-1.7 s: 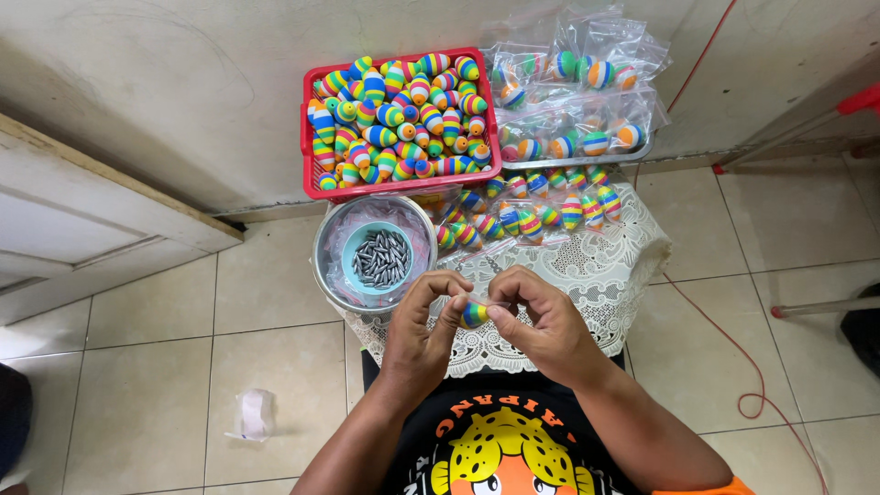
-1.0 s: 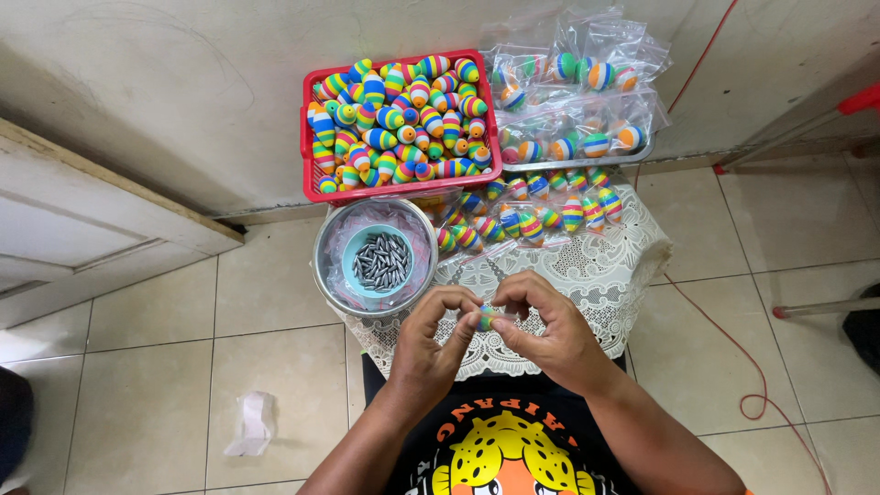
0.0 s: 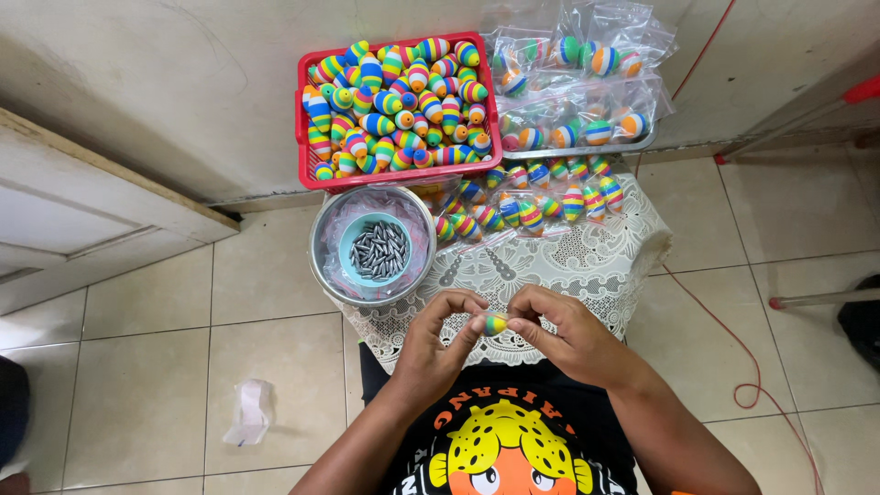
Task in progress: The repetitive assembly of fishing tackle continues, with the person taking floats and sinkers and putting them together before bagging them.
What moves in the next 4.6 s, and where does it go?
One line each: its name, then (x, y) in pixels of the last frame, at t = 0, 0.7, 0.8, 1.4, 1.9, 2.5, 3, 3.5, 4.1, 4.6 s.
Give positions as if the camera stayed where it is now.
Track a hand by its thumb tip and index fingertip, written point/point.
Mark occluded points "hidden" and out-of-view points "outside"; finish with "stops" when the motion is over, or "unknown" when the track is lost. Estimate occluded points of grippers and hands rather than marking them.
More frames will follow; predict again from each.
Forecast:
striped fishing float in a small clear bag: (494, 325) (482, 321) (483, 325) (542, 279) (479, 262) (440, 263) stops
left hand: (482, 318)/(480, 313) (504, 337)/(494, 309) (505, 339)/(494, 308) (487, 332)/(476, 307) (481, 317)/(462, 288) (469, 314)/(442, 274) (468, 322)/(445, 277) (455, 323)/(448, 292) (401, 221)/(393, 211) (405, 214)/(400, 213)
right hand: (510, 317)/(513, 328) (505, 318)/(506, 318) (505, 322)/(507, 323) (562, 281)/(561, 278) (495, 269)/(502, 262) (451, 272)/(445, 266) (450, 277)/(447, 270) (525, 252)/(519, 248) (624, 253)/(630, 267) (659, 241)/(664, 241)

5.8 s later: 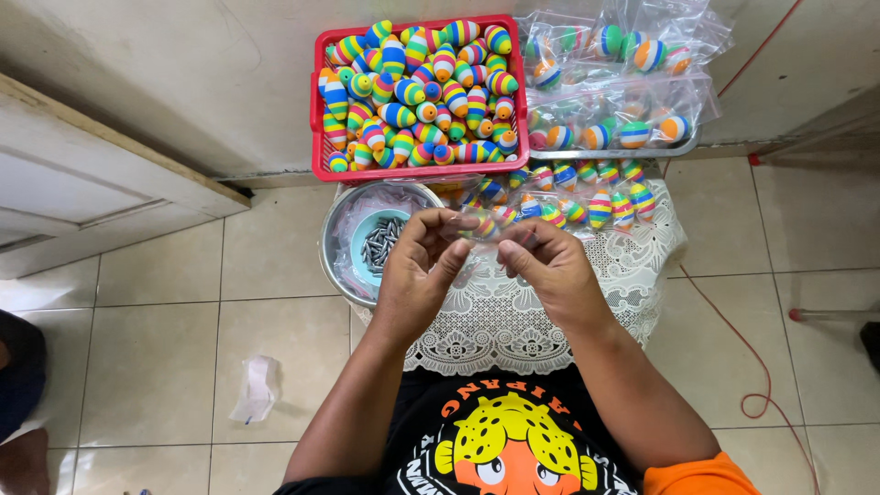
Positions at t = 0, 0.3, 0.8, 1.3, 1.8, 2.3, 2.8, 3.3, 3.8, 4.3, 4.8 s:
small clear zip bag: (477, 234) (487, 244) (491, 252) (504, 252) (523, 276) (514, 261) (511, 260) (513, 270) (515, 280) (509, 278) (505, 267)
left hand: (469, 244)/(461, 224) (468, 243)/(462, 246) (466, 251)/(459, 254) (476, 253)/(472, 245) (544, 308)/(544, 246) (526, 274)/(521, 232) (527, 283)/(524, 231) (533, 291)/(531, 235) (520, 288)/(520, 236) (524, 304)/(511, 237) (520, 289)/(505, 243)
right hand: (502, 247)/(498, 242) (511, 245)/(506, 235) (517, 251)/(512, 240) (535, 244)/(528, 254) (540, 264)/(551, 299) (528, 287)/(540, 256) (515, 275)/(508, 269) (521, 271)/(511, 267) (497, 284)/(499, 276) (499, 292)/(487, 262) (497, 292)/(502, 263)

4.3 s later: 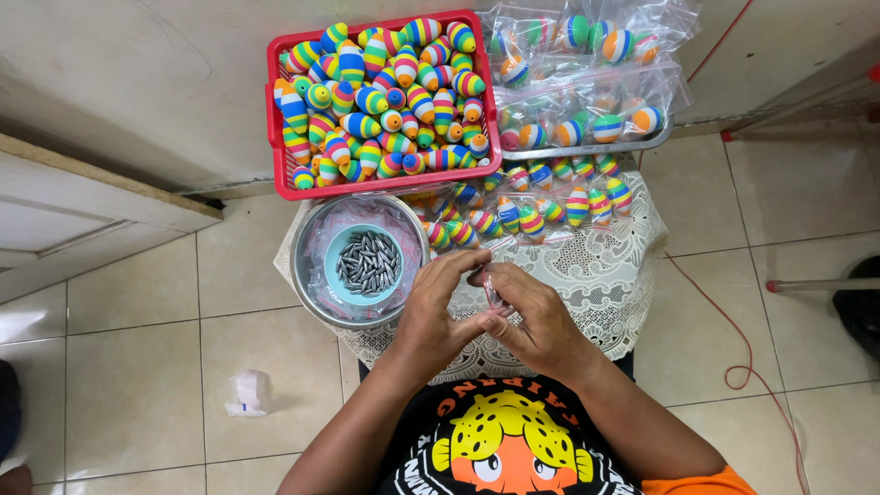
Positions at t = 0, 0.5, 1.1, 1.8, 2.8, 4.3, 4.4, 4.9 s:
small clear zip bag: (488, 292) (483, 281) (480, 276) (462, 275) (462, 295) (452, 258) stops
striped fishing float with a wide blue band: hidden hidden hidden hidden hidden (464, 227) (460, 231) (460, 245)
left hand: (505, 317)/(488, 249) (500, 302)/(482, 255) (496, 296)/(482, 257) (484, 300)/(469, 242) (489, 311)/(470, 265) (479, 272)/(450, 199) (470, 261)/(444, 194) (471, 262)/(458, 203)
right hand: (478, 310)/(465, 275) (477, 308)/(480, 276) (480, 290)/(477, 277) (469, 282)/(456, 266) (326, 113)/(307, 87) (471, 241)/(469, 207) (474, 243)/(470, 211) (467, 256)/(462, 226)

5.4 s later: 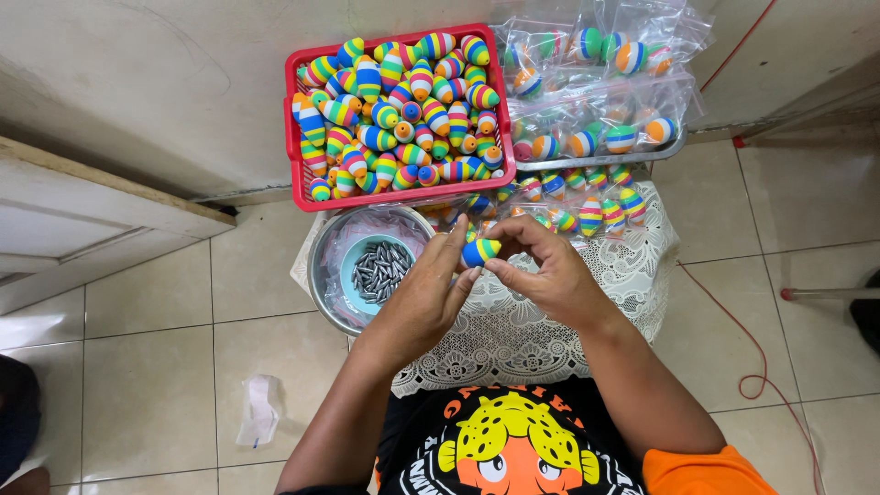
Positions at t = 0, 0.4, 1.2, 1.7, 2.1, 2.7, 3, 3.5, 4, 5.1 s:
small clear zip bag: (470, 269) (463, 286) (473, 282) (478, 271) (478, 264) (485, 266) (485, 266) (487, 266) (489, 268) (493, 278)
striped fishing float with a wide blue band: (480, 252) (481, 262) (486, 260) (482, 256) (473, 278) (477, 270) (478, 272) (487, 276) (489, 272) (493, 285)
left hand: (475, 271)/(467, 216) (477, 286)/(467, 229) (492, 277)/(480, 229) (496, 276)/(480, 229) (493, 261)/(473, 219) (501, 273)/(494, 253) (502, 270)/(500, 253) (499, 264)/(499, 256) (494, 258)/(495, 259) (500, 263)/(499, 262)
right hand: (488, 265)/(486, 235) (495, 270)/(490, 245) (492, 273)/(473, 245) (501, 252)/(487, 239) (494, 270)/(489, 256) (512, 267)/(506, 266) (503, 275)/(499, 274) (505, 276)/(504, 276) (504, 269)/(506, 263) (503, 269)/(497, 263)

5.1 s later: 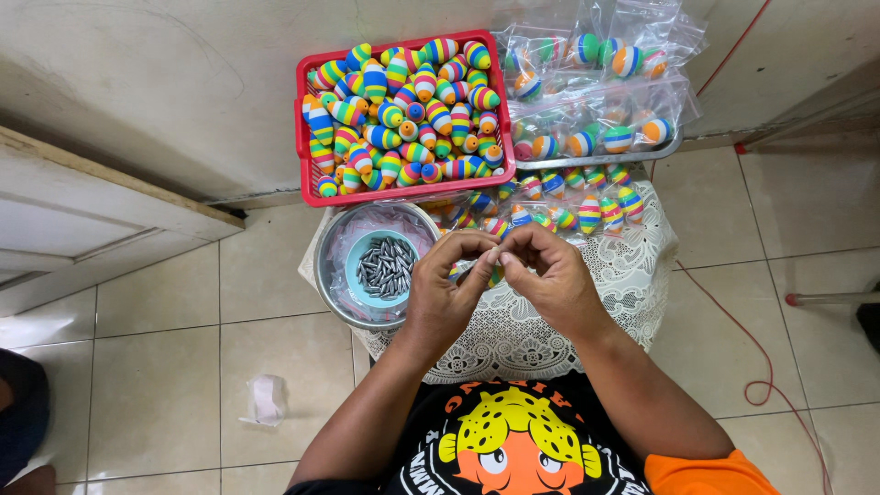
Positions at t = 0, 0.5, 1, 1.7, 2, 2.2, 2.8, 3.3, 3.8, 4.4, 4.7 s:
small clear zip bag: (491, 267) (488, 266) (481, 261) (529, 317) (527, 318) (535, 331) (529, 282) (474, 248) (466, 260) stops
striped fishing float with a wide blue band: (491, 274) (489, 273) (477, 266) (510, 305) (523, 321) (534, 331) (524, 280) (472, 245) (463, 257) stops
left hand: (496, 251)/(495, 250) (495, 251)/(495, 252) (474, 243)/(475, 247) (537, 314)/(533, 313) (522, 309)/(520, 311) (539, 323)/(535, 324) (485, 330)/(473, 299) (491, 328)/(470, 281) (488, 323)/(464, 279) (493, 351)/(476, 307) (486, 347)/(485, 319)
right hand: (500, 260)/(495, 253) (496, 262)/(491, 260) (497, 274)/(500, 275) (533, 324)/(531, 323) (541, 331)/(541, 331) (538, 340)/(537, 329) (546, 292)/(551, 289) (481, 264)/(482, 265) (478, 281)/(481, 276) (495, 295)/(498, 284) (502, 303)/(505, 295)

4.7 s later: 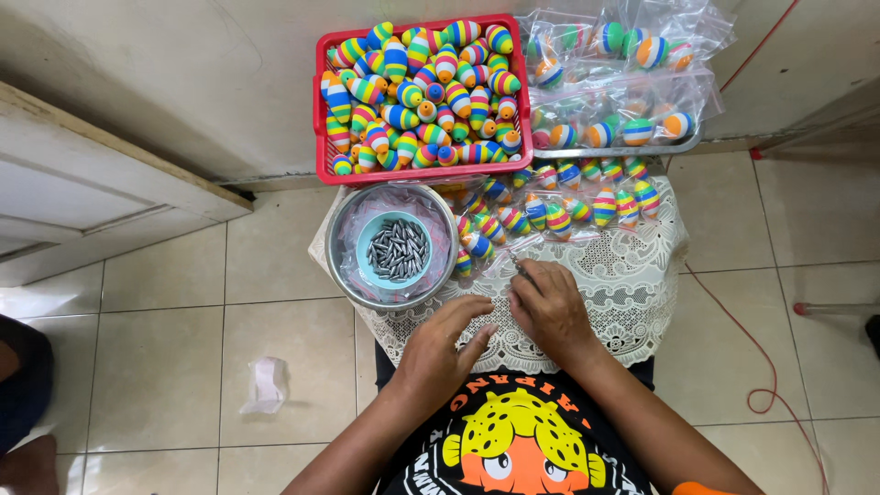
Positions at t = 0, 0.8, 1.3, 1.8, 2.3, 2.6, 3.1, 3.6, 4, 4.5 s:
small clear zip bag: hidden hidden hidden (339, 205) (352, 213) (439, 252) (474, 266) (476, 271) (487, 267) (501, 292)
left hand: (495, 332)/(494, 304) (338, 223)/(335, 221) (351, 225)/(346, 224) (344, 212)/(333, 224) (315, 207)/(331, 210) (393, 236)/(409, 237) (451, 255)/(455, 262) (444, 257)/(450, 257) (446, 274)/(423, 236) (527, 313)/(524, 272)
right hand: (510, 292)/(514, 284) (509, 288)/(513, 283) (508, 288)/(513, 283) (508, 288)/(513, 283) (513, 285)/(516, 283) (499, 285)/(491, 265) (490, 278)/(486, 270) (492, 288)/(488, 273) (522, 267)/(513, 285) (516, 279)/(523, 307)

